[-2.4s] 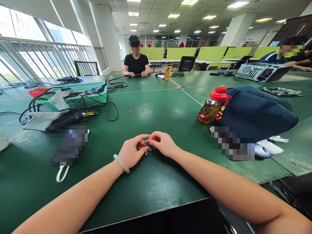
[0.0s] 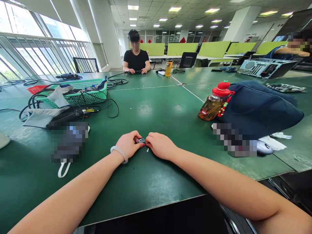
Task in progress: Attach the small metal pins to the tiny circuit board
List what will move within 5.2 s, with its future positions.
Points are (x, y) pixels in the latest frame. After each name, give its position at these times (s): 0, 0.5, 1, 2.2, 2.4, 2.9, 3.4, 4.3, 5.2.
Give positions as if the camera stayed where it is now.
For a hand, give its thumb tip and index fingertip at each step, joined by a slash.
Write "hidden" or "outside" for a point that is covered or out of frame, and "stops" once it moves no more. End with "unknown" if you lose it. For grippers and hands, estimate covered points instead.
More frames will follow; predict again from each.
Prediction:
left hand: (144, 144)/(141, 141) (143, 143)/(141, 139) (148, 146)/(144, 142) (143, 143)/(142, 139) (145, 145)/(142, 140) (150, 150)/(145, 146) (148, 149)/(144, 144) (149, 144)/(142, 141) (149, 146)/(142, 141)
right hand: (147, 144)/(149, 146) (145, 144)/(147, 146) (147, 142)/(146, 144) (149, 148)/(148, 151) (149, 144)/(149, 147) (149, 143)/(148, 144) (159, 143)/(158, 143) (151, 142)/(152, 142) (151, 143)/(147, 140)

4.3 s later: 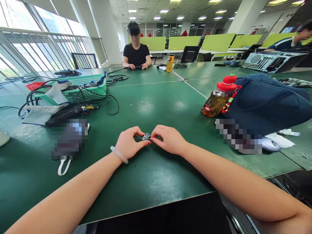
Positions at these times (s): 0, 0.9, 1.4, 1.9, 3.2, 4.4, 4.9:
left hand: (151, 142)/(143, 138) (151, 143)/(143, 138) (150, 142)/(142, 137) (151, 144)/(145, 138) (151, 146)/(145, 140) (106, 128)/(108, 126) (106, 123)/(107, 122)
right hand: (153, 139)/(153, 139) (153, 140)/(149, 138) (153, 141)/(146, 138) (157, 141)/(154, 141) (151, 138)/(148, 137) (155, 130)/(158, 137) (154, 135)/(157, 140)

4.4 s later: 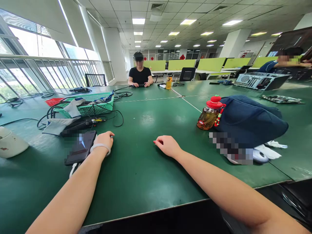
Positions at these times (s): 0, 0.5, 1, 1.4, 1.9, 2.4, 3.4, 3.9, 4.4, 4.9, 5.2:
left hand: (112, 138)/(114, 136) (112, 134)/(113, 133) (151, 146)/(155, 143) (148, 145)/(152, 147) (148, 146)/(150, 141) (149, 148)/(150, 141) (150, 149)/(151, 140) stops
right hand: (154, 141)/(158, 147) (153, 145)/(156, 150) (151, 150)/(152, 147) (153, 151)/(153, 150) (153, 142)/(154, 145) (156, 141)/(150, 139) (152, 144)/(147, 137) (152, 145)/(147, 136) (151, 146)/(146, 136) (151, 148)/(147, 135) (152, 145)/(149, 134)

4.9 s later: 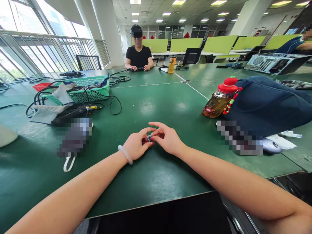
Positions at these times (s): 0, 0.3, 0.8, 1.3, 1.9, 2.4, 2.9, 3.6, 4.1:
tiny blue circuit board: (149, 138) (148, 138) (143, 134) (146, 135) (147, 137) (148, 136) (148, 137) (148, 139) (149, 140)
left hand: (152, 143)/(156, 130) (151, 142)/(156, 131) (146, 137)/(151, 136) (147, 136)/(152, 132) (148, 139)/(152, 134) (149, 139)/(152, 135) (149, 140)/(152, 135) (151, 142)/(151, 137) (153, 144)/(153, 138)
right hand: (153, 138)/(149, 124) (155, 135)/(150, 122) (160, 133)/(157, 130) (157, 141)/(157, 139) (158, 140)/(159, 140) (156, 141)/(158, 142) (157, 140)/(158, 143) (156, 140)/(156, 142) (155, 138)/(151, 139)

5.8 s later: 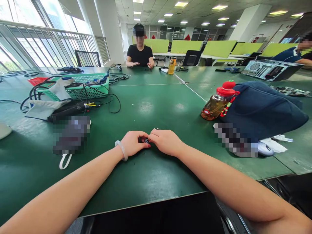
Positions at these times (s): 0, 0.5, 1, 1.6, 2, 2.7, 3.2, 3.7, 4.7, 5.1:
tiny blue circuit board: (146, 140) (146, 138) (146, 137) (147, 135) (148, 134) (148, 134) (149, 136) (148, 135) (149, 137) (149, 138)
left hand: (151, 146)/(150, 142) (147, 141)/(150, 136) (147, 140)/(150, 135) (151, 139)/(152, 132) (151, 139)/(152, 131) (151, 138)/(152, 131) (151, 139)/(153, 133) (151, 138)/(151, 132) (151, 141)/(152, 135) (152, 142)/(153, 135)
right hand: (151, 141)/(150, 141) (156, 139)/(156, 140) (160, 139)/(159, 140) (151, 133)/(152, 134) (152, 132)/(153, 133) (152, 134)/(152, 134) (155, 139)/(152, 138) (158, 131)/(156, 126) (160, 137)/(160, 135) (163, 134)/(162, 132)

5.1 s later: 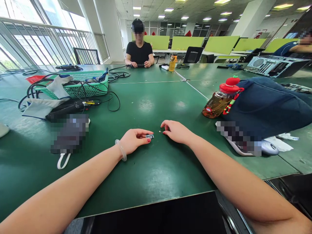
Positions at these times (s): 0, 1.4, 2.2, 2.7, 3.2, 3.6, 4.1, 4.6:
tiny blue circuit board: (150, 136) (148, 138) (147, 136) (130, 127) hidden hidden hidden hidden
small metal pin: hidden hidden hidden hidden hidden hidden (140, 140) (162, 173)
left hand: (152, 141)/(153, 134) (153, 144)/(153, 137) (152, 137)/(154, 131) (132, 129)/(135, 126) unknown
right hand: (164, 132)/(162, 130) (154, 136)/(153, 138) (149, 140)/(152, 137) (148, 142)/(150, 142) (152, 139)/(152, 141) (152, 140)/(152, 141) (151, 140)/(152, 137) (161, 127)/(159, 128)

